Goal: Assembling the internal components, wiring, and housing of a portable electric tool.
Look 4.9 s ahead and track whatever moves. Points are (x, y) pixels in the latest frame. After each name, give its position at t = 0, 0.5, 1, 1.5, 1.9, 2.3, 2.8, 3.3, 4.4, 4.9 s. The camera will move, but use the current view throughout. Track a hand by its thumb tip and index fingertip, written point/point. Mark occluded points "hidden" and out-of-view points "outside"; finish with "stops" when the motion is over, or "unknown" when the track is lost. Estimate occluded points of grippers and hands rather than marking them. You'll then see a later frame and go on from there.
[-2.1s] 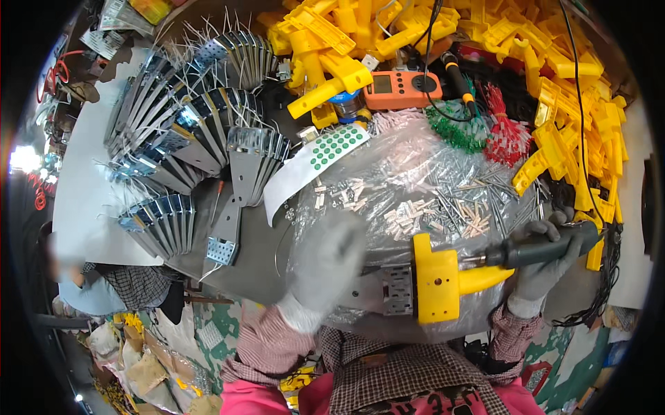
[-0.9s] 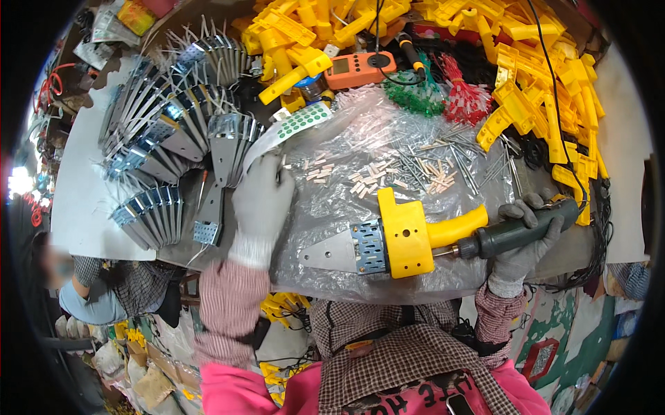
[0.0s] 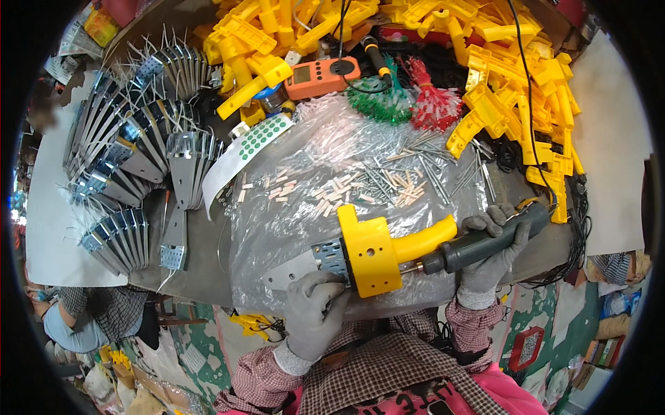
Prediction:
yellow tool housing with metal heating plate: (367, 258) (367, 263) (366, 258) (337, 269) (354, 273) (356, 279) (357, 274) (372, 265) (356, 277) (354, 275)
dark electric screwdriver: (486, 241) (488, 245) (520, 210) (528, 193) stops
red wired indicator light: hidden hidden hidden hidden hidden hidden (416, 96) (413, 224) (314, 211) (393, 159)
green wired indicator light: hidden hidden hidden hidden hidden hidden (396, 99) (424, 242) (354, 266) (354, 266)
left hand: (343, 296)/(340, 291) (345, 301)/(345, 293) (341, 296)/(333, 255) (283, 254)/(286, 254) (319, 281)/(312, 250) (319, 281)/(311, 244) (388, 139)/(386, 106) (363, 299)/(377, 267) (297, 253)/(299, 246) (293, 200)/(296, 188)
right hand: (527, 224)/(513, 214) (528, 226)/(513, 217) (532, 193)/(525, 177) (482, 202)/(488, 189) (446, 112)/(448, 98) (465, 107)/(461, 99) (413, 115)/(425, 97) (407, 239)/(394, 222) (330, 207)/(325, 189) (385, 173)/(381, 158)

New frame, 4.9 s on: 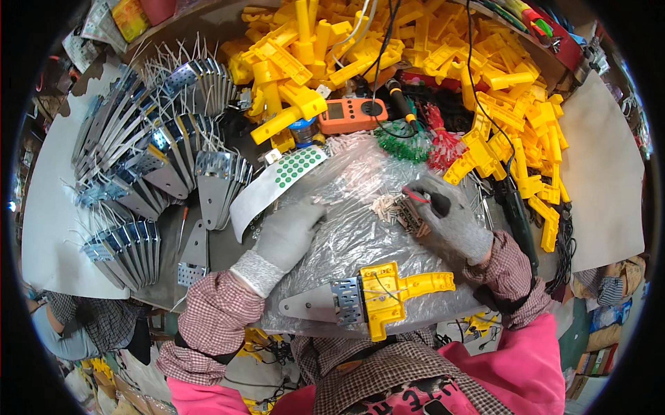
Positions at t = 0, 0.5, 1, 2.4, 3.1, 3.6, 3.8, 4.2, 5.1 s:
yellow tool housing with metal heating plate: (379, 295) (379, 295) (379, 295) (377, 298) (396, 291) (385, 310) (391, 311) (397, 315) (400, 293)
red wired indicator light: (415, 196) (388, 223) (457, 215) (403, 292) (404, 301) (406, 311) (409, 311) (412, 302) (418, 288)
green wired indicator light: (383, 286) (383, 286) (383, 286) (389, 290) hidden hidden hidden (395, 319) (381, 307)
left hand: (316, 227)/(319, 216) (362, 206)/(363, 192) (306, 227)/(307, 221) (366, 327)/(350, 259) (354, 314)/(363, 286) (377, 329)/(375, 296) (384, 328)/(379, 297) (381, 223)/(388, 209) (393, 325)/(380, 272)
right hand: (407, 208)/(404, 195) (400, 220)/(396, 204) (439, 230)/(434, 224) (402, 285)/(389, 271) (403, 287)/(400, 251) (384, 327)/(386, 295) (394, 324)/(392, 295) (400, 301)/(394, 276) (400, 301)/(404, 269)

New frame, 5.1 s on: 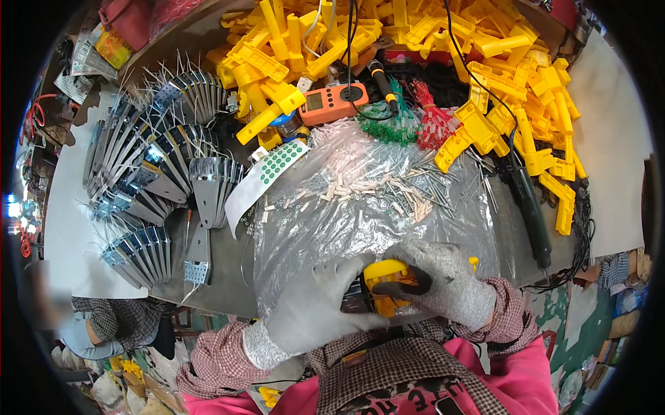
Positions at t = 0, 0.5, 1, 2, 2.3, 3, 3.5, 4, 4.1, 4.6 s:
yellow tool housing with metal heating plate: (384, 284) (364, 296) (371, 291) (362, 291) (364, 294) (358, 296) stops
red wired indicator light: (405, 279) (394, 277) (383, 275) (364, 270) (376, 273) (333, 259) (329, 261) (343, 270) (345, 264) (345, 276)
green wired indicator light: (366, 297) (360, 290) (371, 302) (362, 269) (369, 272) (337, 261) (342, 255) (347, 244) hidden hidden
left hand: (379, 318)/(366, 262) (343, 273)/(339, 258) (350, 290)/(359, 277) (346, 293)/(357, 278) (343, 289)/(346, 265) (331, 267)/(316, 230) (332, 267)/(320, 233) (329, 269)/(317, 236) (328, 268)/(315, 238) (297, 287)/(301, 268)
right hand: (385, 293)/(390, 259) (375, 279)/(368, 255) (389, 260)/(357, 259) (393, 228)/(381, 227) (387, 281)/(368, 260) (353, 272)/(347, 263) (351, 257)/(349, 262) (347, 264)/(348, 246) (342, 279)/(342, 257) (346, 280)/(344, 268)

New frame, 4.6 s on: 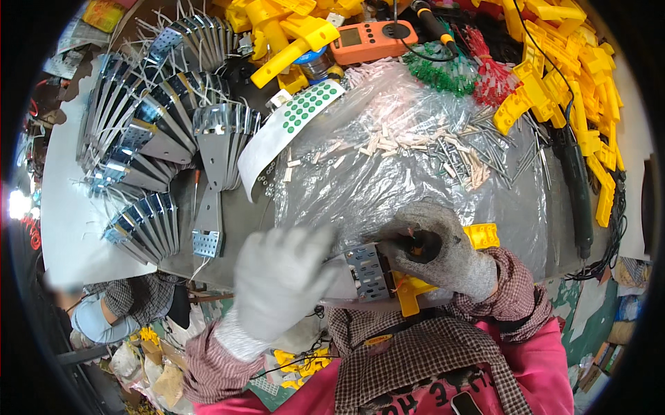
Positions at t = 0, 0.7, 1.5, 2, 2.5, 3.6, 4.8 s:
red wired indicator light: (390, 251) (389, 274) (389, 277) hidden hidden hidden hidden
left hand: (329, 261)/(335, 239) (361, 239)/(357, 209) (366, 242)/(368, 208) (371, 259)/(350, 259) (376, 256)/(347, 246) (341, 200)/(336, 185) (351, 255)/(354, 236)

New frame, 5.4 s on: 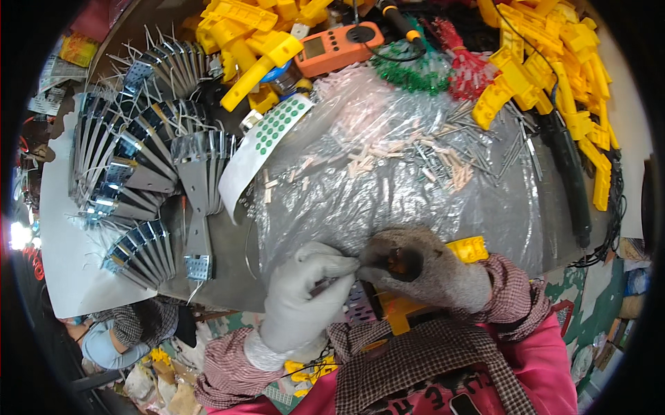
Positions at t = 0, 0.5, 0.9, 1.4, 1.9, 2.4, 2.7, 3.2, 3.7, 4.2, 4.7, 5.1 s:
yellow tool housing with metal heating plate: (393, 301) (393, 301) (389, 286) (402, 281) (410, 279) (409, 272) (398, 278) (398, 278) (387, 277) (386, 279) (378, 286) (385, 286)
black power cord with plug: hidden hidden hidden hidden hidden hidden hidden (601, 234) (628, 236) (549, 131) (535, 153) (545, 138)
small white insulating sleeve: (345, 266) (355, 269) (351, 256) (368, 261) (393, 266) (393, 266) (393, 266) (393, 266) (349, 263) (343, 261) (338, 269) (342, 267)
left hand: (345, 279)/(349, 269) (358, 275)/(356, 263) (348, 242)/(338, 245) (421, 179)/(421, 172) (391, 133)/(388, 119) (438, 155)/(447, 145) (435, 156)/(436, 147) (293, 222)/(294, 208) (317, 267)/(320, 257) (320, 272)/(325, 268) (315, 278)/(319, 274) (327, 279)/(331, 270)
right hand: (368, 279)/(366, 265) (383, 272)/(372, 259) (425, 262)/(410, 221) (462, 272)/(453, 253) (459, 277)/(448, 255) (454, 278)/(438, 246) (596, 191)/(594, 179) (624, 193)/(630, 179) unknown

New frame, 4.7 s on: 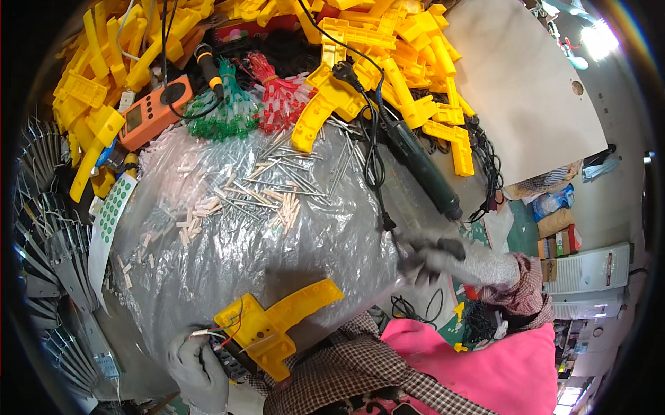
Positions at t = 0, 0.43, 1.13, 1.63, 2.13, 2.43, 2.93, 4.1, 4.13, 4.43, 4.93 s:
yellow tool housing with metal heating plate: (255, 333) (261, 331) (270, 334) stops
black power cord with plug: (373, 156) (373, 140) (351, 135) (361, 146) (350, 144) (353, 145) (354, 146) (369, 145) (369, 143) (357, 138) (353, 148)
left hand: (201, 343)/(202, 338) (211, 340)/(209, 332) (219, 303)/(212, 277) (229, 249)/(225, 225) (234, 260)/(233, 242) (222, 258)/(216, 234) (222, 258)/(218, 235) (249, 260)/(251, 246) (249, 261)/(249, 246) (245, 257)/(244, 248) (230, 254)/(227, 244)
right hand: (431, 271)/(417, 245) (345, 291)/(321, 264) (295, 231)/(279, 216) (259, 248)/(255, 241) (258, 242)/(245, 224) (260, 251)/(252, 236) (259, 257)/(244, 235) (261, 253)/(264, 239) (263, 254)/(264, 238) (267, 241)/(243, 188) (259, 270)/(231, 248)

